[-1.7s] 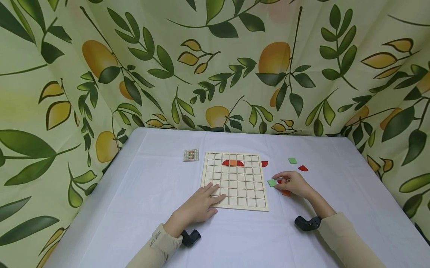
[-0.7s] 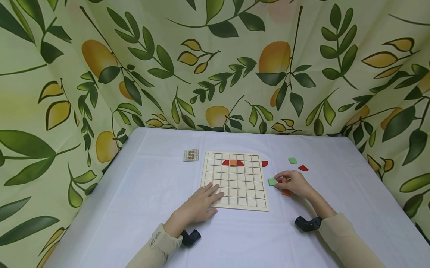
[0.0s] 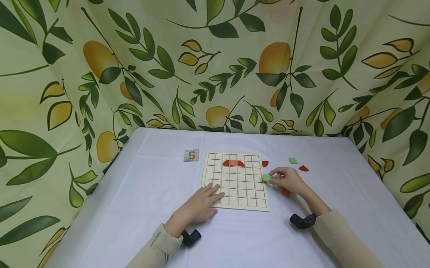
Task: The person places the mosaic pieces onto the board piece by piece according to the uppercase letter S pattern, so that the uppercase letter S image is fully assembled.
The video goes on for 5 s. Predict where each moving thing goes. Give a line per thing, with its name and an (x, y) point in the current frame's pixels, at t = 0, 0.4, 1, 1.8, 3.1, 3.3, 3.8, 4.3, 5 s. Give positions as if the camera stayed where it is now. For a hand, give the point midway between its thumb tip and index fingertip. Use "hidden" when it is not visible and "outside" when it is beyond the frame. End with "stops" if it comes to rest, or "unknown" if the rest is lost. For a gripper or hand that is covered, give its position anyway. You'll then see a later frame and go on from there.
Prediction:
light green square tile: (267, 178) (261, 175) (254, 173) (244, 173) (231, 171) (229, 170) (226, 169) stops
right hand: (272, 180) (267, 178) (259, 176) (249, 175) (235, 173) (233, 173) (230, 171) stops

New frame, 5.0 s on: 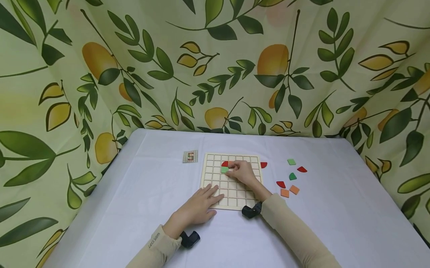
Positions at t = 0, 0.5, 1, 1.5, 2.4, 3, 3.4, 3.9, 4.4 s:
right hand: (228, 172) (229, 171) (232, 171) (236, 172) (248, 176) (262, 179) (271, 178) (283, 175) (293, 177)

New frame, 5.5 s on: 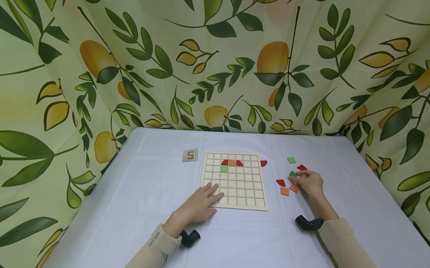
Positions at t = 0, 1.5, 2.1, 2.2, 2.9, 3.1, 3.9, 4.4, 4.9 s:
dark green quarter-circle tile: (292, 174) (290, 173) (286, 172) (285, 172) (277, 171) (275, 171) (265, 172) (257, 172) (251, 172)
right hand: (298, 178) (298, 176) (293, 175) (292, 174) (284, 174) (281, 174) (271, 175) (263, 174) (257, 175)

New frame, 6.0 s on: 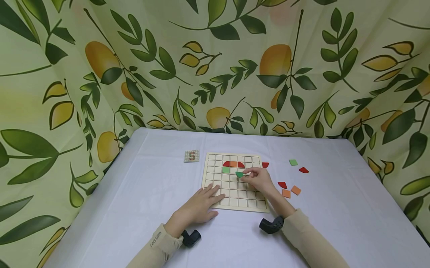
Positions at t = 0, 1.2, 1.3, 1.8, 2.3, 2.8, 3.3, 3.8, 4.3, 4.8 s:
dark green quarter-circle tile: (239, 174) (230, 176) (229, 176) stops
right hand: (244, 177) (234, 179) (233, 179) (230, 179) (230, 179) (230, 179) (231, 179) (231, 181) (239, 181) (248, 183)

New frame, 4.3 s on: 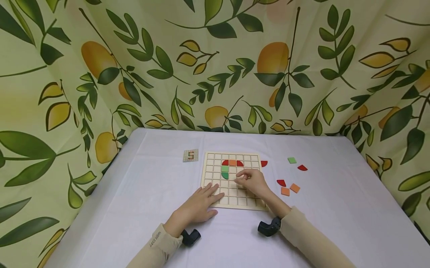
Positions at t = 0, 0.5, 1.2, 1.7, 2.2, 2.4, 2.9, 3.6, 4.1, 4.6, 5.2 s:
right hand: (238, 180) (247, 182) (262, 180) (273, 180) (281, 183) (286, 186) (293, 186) (300, 188) stops

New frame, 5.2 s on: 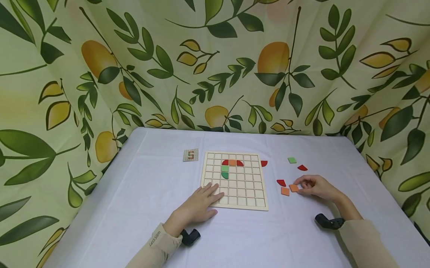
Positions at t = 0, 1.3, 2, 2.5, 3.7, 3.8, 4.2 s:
orange square tile: (294, 188) (288, 182) (281, 180) (275, 178) (258, 178) (256, 178) (251, 176)
right hand: (301, 190) (294, 184) (288, 182) (281, 181) (264, 181) (262, 181) (256, 179)

